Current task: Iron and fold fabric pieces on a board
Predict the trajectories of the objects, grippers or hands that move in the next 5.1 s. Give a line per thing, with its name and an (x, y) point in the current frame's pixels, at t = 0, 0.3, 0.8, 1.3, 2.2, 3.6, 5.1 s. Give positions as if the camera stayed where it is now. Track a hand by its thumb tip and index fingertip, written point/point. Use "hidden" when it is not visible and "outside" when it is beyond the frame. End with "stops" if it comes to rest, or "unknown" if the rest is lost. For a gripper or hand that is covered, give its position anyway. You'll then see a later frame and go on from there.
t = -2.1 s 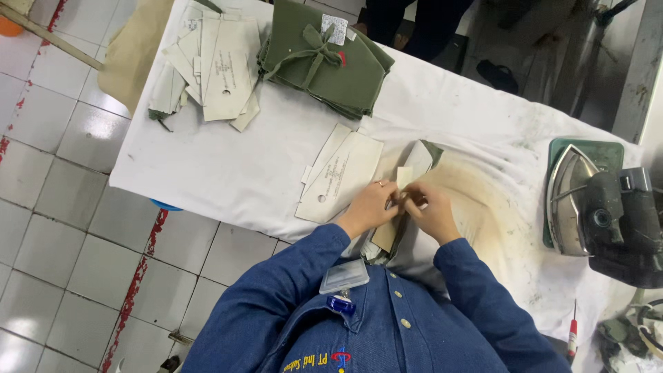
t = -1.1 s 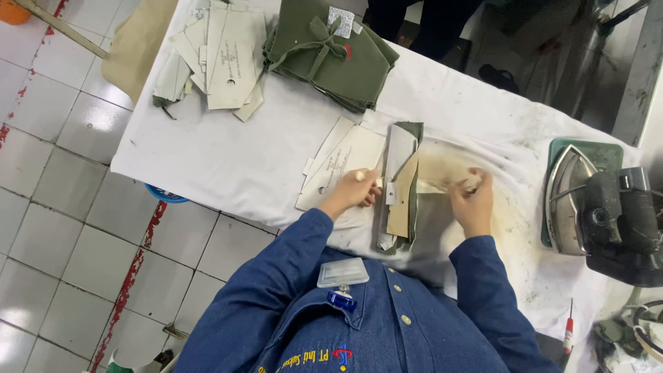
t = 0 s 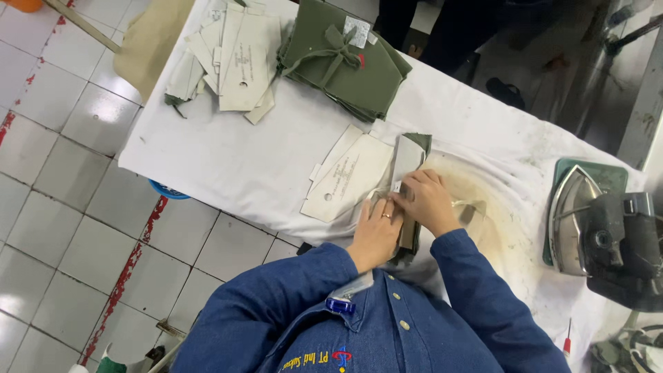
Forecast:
cream fabric tie strip: (379, 196) (379, 196) (379, 196) (379, 196) (379, 196) hidden (428, 210)
small white printed label: (397, 186) (401, 184) (430, 194) (388, 190) (343, 197) (401, 224) (390, 194)
white paper wrapper sheet: (404, 174) (404, 171) (389, 181) stops
left hand: (394, 236)/(401, 213) (402, 242)/(411, 225) (399, 189)/(409, 197) (378, 191)/(375, 188) (332, 197)/(328, 193) (394, 226)/(397, 215) (380, 205)/(377, 204)
right hand: (393, 195)/(403, 186) (404, 180)/(405, 180) (439, 191)/(439, 203) (417, 196)/(420, 191) (354, 208)/(352, 209) (400, 227)/(412, 213) (389, 199)/(394, 210)

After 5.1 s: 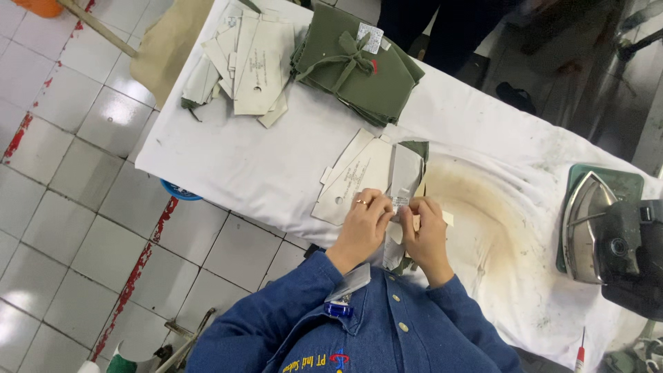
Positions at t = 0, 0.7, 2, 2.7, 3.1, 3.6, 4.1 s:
cream fabric tie strip: (440, 217) (429, 220) (333, 156) (265, 129) (278, 151) stops
small white printed label: (402, 200) (407, 212) (337, 170) (273, 125) (285, 145) stops
few white pattern cards: (352, 174) (352, 174) (352, 174) (352, 174) (343, 189) (353, 186) (346, 184)
left hand: (392, 211)/(389, 210) (391, 221)/(392, 221) (314, 202)/(311, 157) (226, 193)/(232, 202) (226, 163)/(223, 151) (251, 95)/(223, 77) (236, 79)/(233, 84)
right hand: (402, 205)/(406, 215) (395, 210)/(399, 225) (314, 173)/(324, 186) (251, 115)/(251, 115) (318, 153)/(337, 126) (349, 180)/(385, 136) (362, 164)/(371, 135)

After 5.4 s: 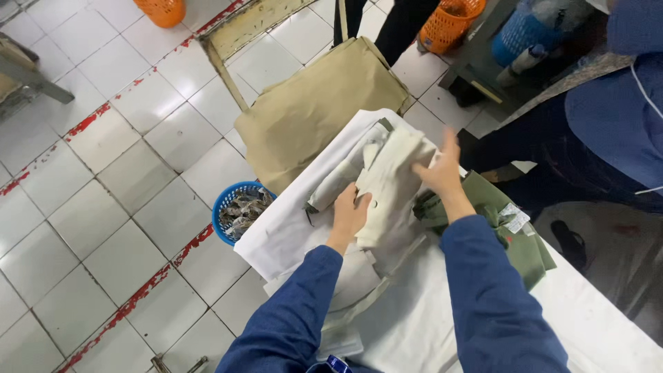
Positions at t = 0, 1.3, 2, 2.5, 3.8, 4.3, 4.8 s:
thick pile of white pattern cards: (392, 184) (407, 178) (399, 190) stops
rolled paper-wrapped fabric bundle: (345, 171) (356, 161) (370, 164) (358, 175) stops
left hand: (369, 191)/(354, 183) (339, 190)/(331, 166) (355, 208)/(343, 171) (414, 267)/(425, 236) outside outside (479, 349)/(460, 309)
right hand: (413, 165)/(442, 132) (404, 209)/(421, 184) (414, 279)/(421, 261) outside outside outside outside

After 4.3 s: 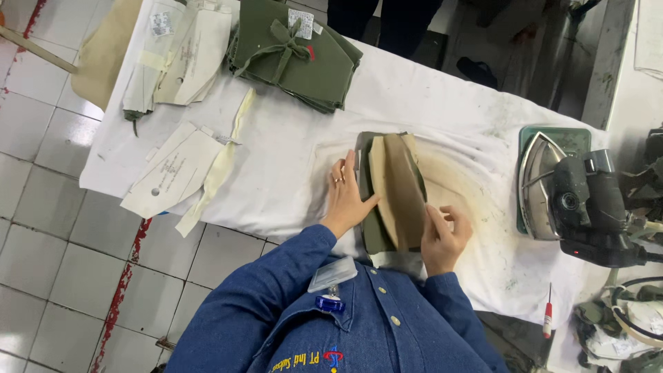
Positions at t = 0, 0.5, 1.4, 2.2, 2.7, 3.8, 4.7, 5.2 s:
stack of green fabric pieces with red stickers: (381, 197) (388, 191) (375, 194) (484, 218) (473, 226) (431, 216) (398, 199) (404, 197)
brown paper sheet: (399, 192) (295, 168) (324, 132) stops
white and brown paper sheet: hidden hidden (404, 158) (389, 202) (388, 206) (299, 158) (292, 163) (292, 163)
left hand: (379, 198)/(350, 150) (289, 145)/(262, 120) (348, 197)/(348, 170) (373, 180)/(352, 156) (366, 183)/(362, 155) (277, 123)/(271, 102) (370, 190)/(356, 183) (368, 185)/(358, 172)
right hand: (429, 212)/(429, 209) (398, 218)/(410, 203) (397, 194)/(396, 171) (471, 229)/(480, 218) (469, 236)/(479, 228) (446, 223)/(451, 210) (405, 213)/(427, 187) (403, 208)/(400, 209)

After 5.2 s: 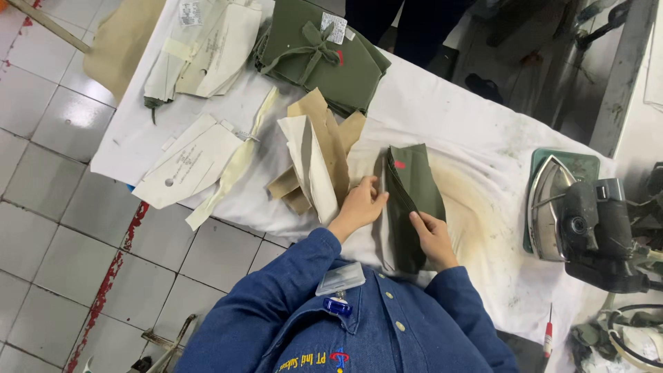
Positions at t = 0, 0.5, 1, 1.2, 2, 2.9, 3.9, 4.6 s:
stack of green fabric pieces with red stickers: (412, 207) (430, 210) (416, 194) (414, 197) (409, 203) (400, 179) (400, 179) (407, 188)
brown paper sheet: (347, 135) (347, 135) (307, 118) (298, 113) (487, 220) hidden (131, 251) (112, 177)
white and brown paper sheet: (312, 163) (312, 163) (299, 157) (292, 154) (492, 242) (403, 304) (132, 251) (110, 178)
white paper wrapper sheet: hidden (392, 218) (337, 178) (331, 174) (481, 238) (404, 305) (131, 252) (106, 181)
left hand: (386, 194)/(374, 180) (384, 206)/(385, 186) (317, 182)/(289, 148) (303, 178)/(287, 150) (437, 269)/(420, 208) (416, 324)/(432, 288) (106, 250)/(114, 255) (94, 189)/(103, 213)
right hand: (414, 218)/(410, 219) (427, 229)/(433, 214) (368, 234)/(393, 196) (363, 235)/(395, 184) (492, 236)/(505, 230) (408, 296)/(396, 244) (259, 234)/(249, 205) (257, 222)/(257, 195)

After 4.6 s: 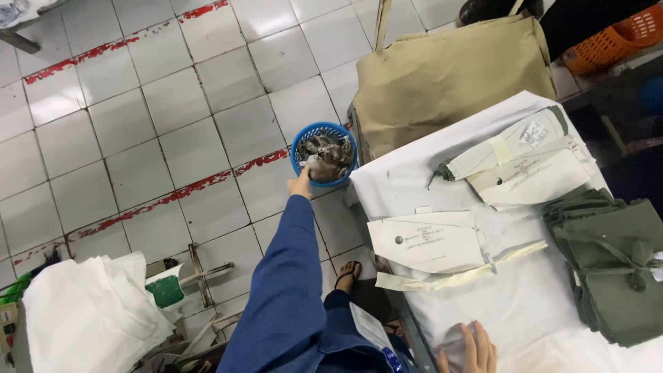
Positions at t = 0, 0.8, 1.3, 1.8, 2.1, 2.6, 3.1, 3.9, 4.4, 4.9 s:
left hand: (309, 167)/(291, 182) (631, 303)/(642, 316) outside outside outside outside outside outside outside outside
right hand: (443, 347)/(463, 328) outside outside outside outside outside outside outside outside outside

